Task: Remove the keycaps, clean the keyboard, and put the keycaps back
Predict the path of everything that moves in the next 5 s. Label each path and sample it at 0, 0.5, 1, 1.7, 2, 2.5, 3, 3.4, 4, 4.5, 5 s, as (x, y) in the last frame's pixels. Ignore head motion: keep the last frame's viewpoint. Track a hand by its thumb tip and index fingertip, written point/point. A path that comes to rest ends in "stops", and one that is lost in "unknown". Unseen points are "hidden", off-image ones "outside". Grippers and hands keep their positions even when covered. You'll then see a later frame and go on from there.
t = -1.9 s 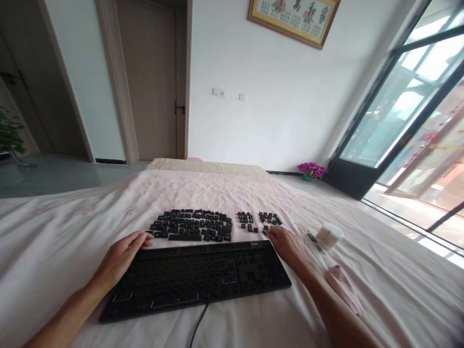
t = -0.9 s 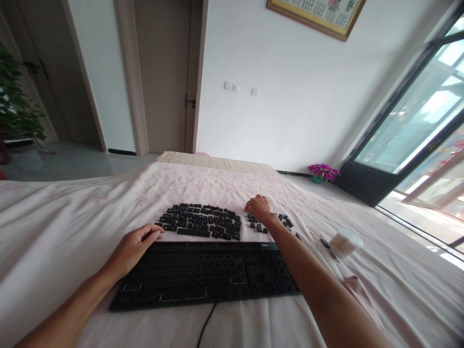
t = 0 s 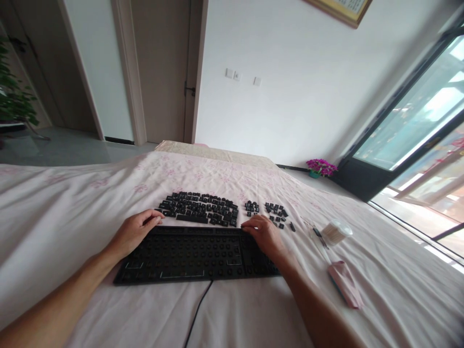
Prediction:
black keycap: (249, 202) (249, 202) (249, 202) (249, 202) (249, 202) (249, 202) (249, 202) (249, 201) (249, 199) (246, 215) (247, 230)
right hand: (246, 226)/(242, 227) (244, 230)/(241, 232) (245, 231)/(241, 231) (246, 229)/(241, 231) (245, 230)/(241, 234) (248, 240)/(240, 234) (258, 217)/(249, 215) (257, 202)/(249, 202) (250, 198)/(248, 199) (249, 216)/(247, 214) (252, 230)/(248, 230)

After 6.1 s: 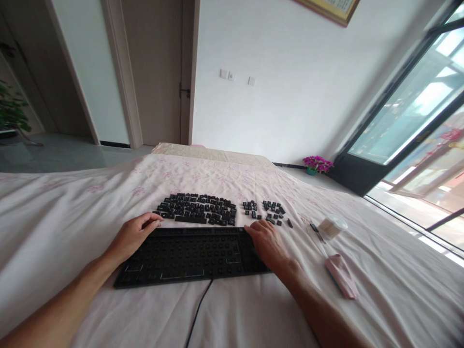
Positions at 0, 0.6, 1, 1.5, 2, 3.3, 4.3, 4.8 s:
right hand: (250, 234)/(244, 232) (248, 231)/(246, 234) (249, 230)/(246, 233) (249, 229)/(246, 231) (250, 229)/(246, 230) (249, 228)/(245, 231) (263, 208)/(257, 206) (259, 200)/(253, 201)

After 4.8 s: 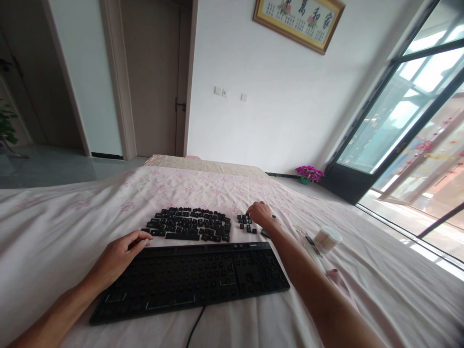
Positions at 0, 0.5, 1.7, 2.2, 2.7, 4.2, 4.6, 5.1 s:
black keycap: (247, 214) (247, 212) (246, 243) stops
black keycap: (239, 217) (239, 217) (239, 217) (239, 217) (239, 217) (239, 216) (238, 215) (236, 235)
right hand: (253, 213)/(248, 214) (249, 211)/(247, 212) (250, 244)/(245, 244) (248, 244)/(245, 250) (256, 255)/(243, 247) (239, 213)/(238, 214) (239, 216)/(238, 215) (237, 236)/(234, 234)

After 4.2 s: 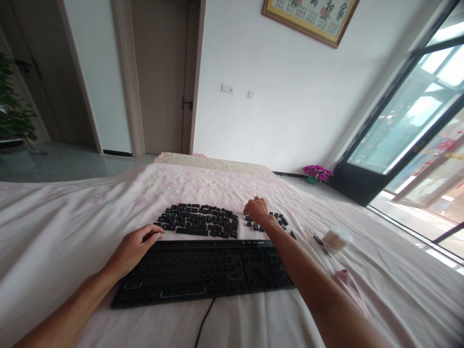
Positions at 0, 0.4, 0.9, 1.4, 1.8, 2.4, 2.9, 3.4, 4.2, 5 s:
black keycap: (246, 214) (245, 213) (244, 233) (246, 249) stops
black keycap: (251, 215) (251, 215) (251, 215) (251, 215) (251, 215) (251, 215) (251, 215) (251, 215) (250, 213) (251, 237)
right hand: (247, 211)/(245, 212) (246, 213)/(246, 212) (246, 233)/(243, 231) (248, 250)/(245, 249) (247, 251)/(244, 251) (255, 258)/(242, 249) (261, 237)/(247, 232) (257, 215)/(252, 216) (252, 212)/(250, 212) (254, 236)/(249, 234)

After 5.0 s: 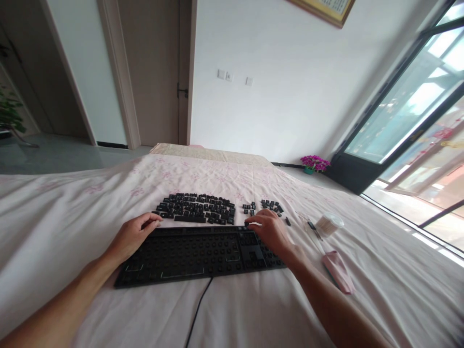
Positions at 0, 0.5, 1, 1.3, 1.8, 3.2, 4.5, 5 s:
black keycap: (246, 222) (246, 233) stops
black keycap: (253, 204) (253, 204) (253, 204) (253, 204) (253, 204) (254, 201) (254, 232) (251, 233)
right hand: (250, 222)/(246, 220) (250, 236)/(244, 234) (249, 237)/(244, 238) (251, 236)/(243, 237) (260, 236)/(245, 235) (255, 201)/(254, 201) (256, 233)/(253, 234) (254, 237)/(252, 238)

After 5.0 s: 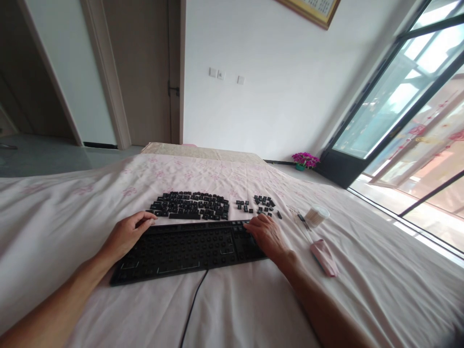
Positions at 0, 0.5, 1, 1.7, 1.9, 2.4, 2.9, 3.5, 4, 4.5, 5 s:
black keycap: (239, 202) (239, 202) (239, 202) (239, 202) (237, 200) (237, 201) (232, 204) (236, 230) stops
right hand: (247, 230)/(245, 231) (255, 236)/(243, 228) (256, 233)/(244, 228) (240, 198)/(239, 199) (239, 197)/(239, 200) (237, 199)/(238, 200) (233, 205)/(231, 205) (239, 236)/(234, 231) (238, 236)/(234, 233) (242, 238)/(235, 236) (249, 242)/(236, 240)

